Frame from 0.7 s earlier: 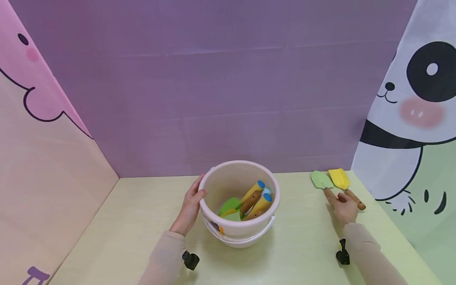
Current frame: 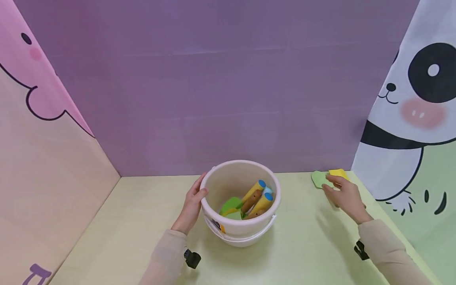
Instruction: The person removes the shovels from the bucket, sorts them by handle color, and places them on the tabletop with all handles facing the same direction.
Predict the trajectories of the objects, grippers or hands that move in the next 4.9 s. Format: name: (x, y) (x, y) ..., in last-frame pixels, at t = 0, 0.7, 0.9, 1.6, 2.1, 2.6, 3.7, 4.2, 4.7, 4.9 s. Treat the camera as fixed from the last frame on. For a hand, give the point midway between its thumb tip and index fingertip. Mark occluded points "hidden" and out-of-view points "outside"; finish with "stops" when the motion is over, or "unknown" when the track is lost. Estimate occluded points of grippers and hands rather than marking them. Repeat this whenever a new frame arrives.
right hand: (316, 179) (264, 180) (255, 188) (248, 195) (245, 194) (245, 191) (237, 202) stops

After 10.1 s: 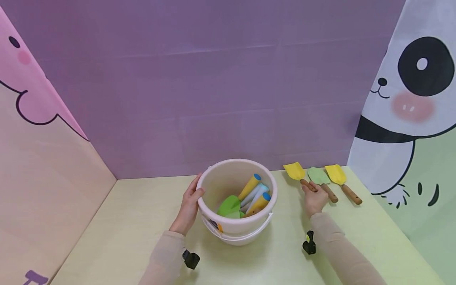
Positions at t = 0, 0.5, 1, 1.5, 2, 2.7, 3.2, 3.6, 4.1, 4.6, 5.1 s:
yellow shovel with wooden handle: (301, 179) (305, 187) stops
right hand: (298, 181) (301, 187) (301, 189) (303, 193) (301, 191) (300, 190) (300, 191) (300, 191) (300, 190) (306, 187) (298, 164)

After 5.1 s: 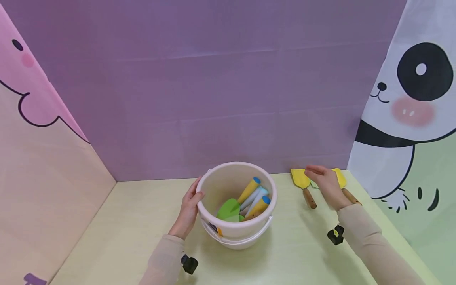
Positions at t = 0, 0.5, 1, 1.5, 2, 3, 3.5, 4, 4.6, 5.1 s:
light green shovel with wooden handle: (239, 221) (239, 221) (239, 221) (239, 221) (239, 221) (234, 217) (234, 217) (235, 218) (234, 216) (232, 212)
right hand: (297, 167) (261, 176) (247, 208) (244, 213) (245, 215) (231, 199) (232, 204) (227, 214) (227, 214) (228, 206)

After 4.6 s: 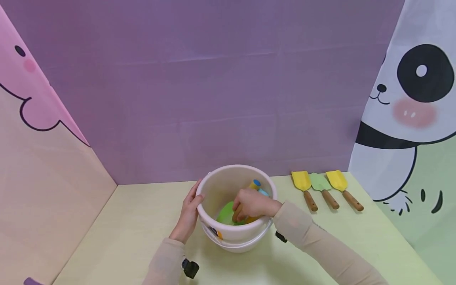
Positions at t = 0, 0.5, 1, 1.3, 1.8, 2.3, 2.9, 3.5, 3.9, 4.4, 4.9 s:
light green shovel with wooden handle: (234, 219) (233, 214) (236, 207) (239, 205) (243, 198) (246, 190) (250, 180) (258, 167) (265, 163) (274, 168) (280, 178)
right hand: (228, 217) (228, 209) (232, 204) (235, 203) (241, 197) (246, 189) (250, 181) (259, 169) (264, 166) (271, 171) (276, 180)

